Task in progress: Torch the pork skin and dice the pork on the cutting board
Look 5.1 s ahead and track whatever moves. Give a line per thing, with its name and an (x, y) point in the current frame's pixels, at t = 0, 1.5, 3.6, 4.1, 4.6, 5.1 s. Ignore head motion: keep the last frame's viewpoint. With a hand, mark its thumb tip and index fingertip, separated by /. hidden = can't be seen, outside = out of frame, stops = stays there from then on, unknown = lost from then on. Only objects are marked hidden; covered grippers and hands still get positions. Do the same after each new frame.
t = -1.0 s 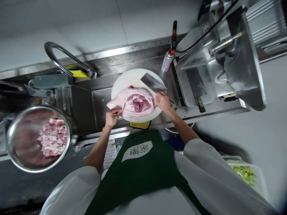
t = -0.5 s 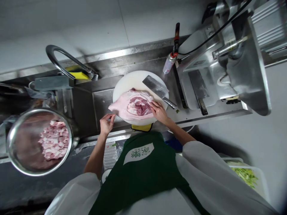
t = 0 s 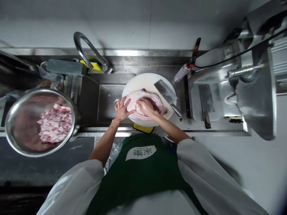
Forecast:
butane canister blowtorch: (184, 70) (184, 71) (162, 115) (155, 116) (152, 114) (147, 113)
left hand: (135, 110)/(131, 100) (120, 102)/(120, 101) unknown
right hand: (140, 104)/(137, 105) (179, 76)/(180, 74) (154, 109)/(158, 105) (134, 104)/(137, 109) (124, 104)/(130, 108) (109, 106)/(120, 109)

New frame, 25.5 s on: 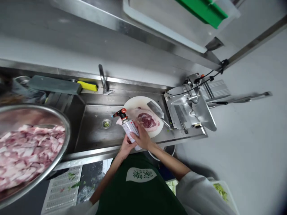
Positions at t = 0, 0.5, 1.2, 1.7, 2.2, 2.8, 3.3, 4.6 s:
large skin-on pork piece: (143, 119) (143, 119) (143, 119) (147, 118) (142, 120) (145, 119) (141, 120) (137, 110)
butane canister blowtorch: (129, 127) (133, 132) (149, 128) (169, 96) (163, 96) stops
left hand: (138, 142)/(133, 133) (133, 146)/(131, 131) (143, 139)/(146, 124) (142, 121)/(138, 117) (134, 121)/(127, 115) (134, 117)/(125, 112) (132, 119)/(124, 117) (130, 113)/(131, 112)
right hand: (130, 134)/(131, 123) (144, 121)/(144, 119) (166, 117)/(162, 123) (172, 92)/(173, 91) (167, 93)/(167, 92) (158, 113)/(155, 113) (146, 133)/(142, 123) unknown

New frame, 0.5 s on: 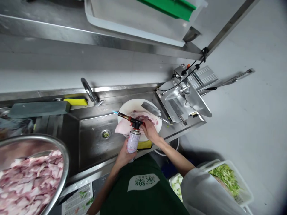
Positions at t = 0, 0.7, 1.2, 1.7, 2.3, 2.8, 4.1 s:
large skin-on pork piece: (130, 124) (130, 124) (144, 120) (140, 123) (143, 120) (139, 122) (132, 115)
butane canister blowtorch: (134, 137) (148, 129) (161, 93) (156, 93) stops
left hand: (137, 151)/(132, 136) (145, 141)/(144, 126) (140, 123)/(136, 120) (132, 125)/(124, 121) (131, 121)/(122, 119) (130, 124)/(121, 123) (126, 119)/(127, 118)
right hand: (142, 124)/(141, 122) (162, 115)/(160, 121) (163, 87)/(164, 86) (159, 89)/(159, 88) (154, 112)/(151, 112) (147, 134)/(141, 125) unknown

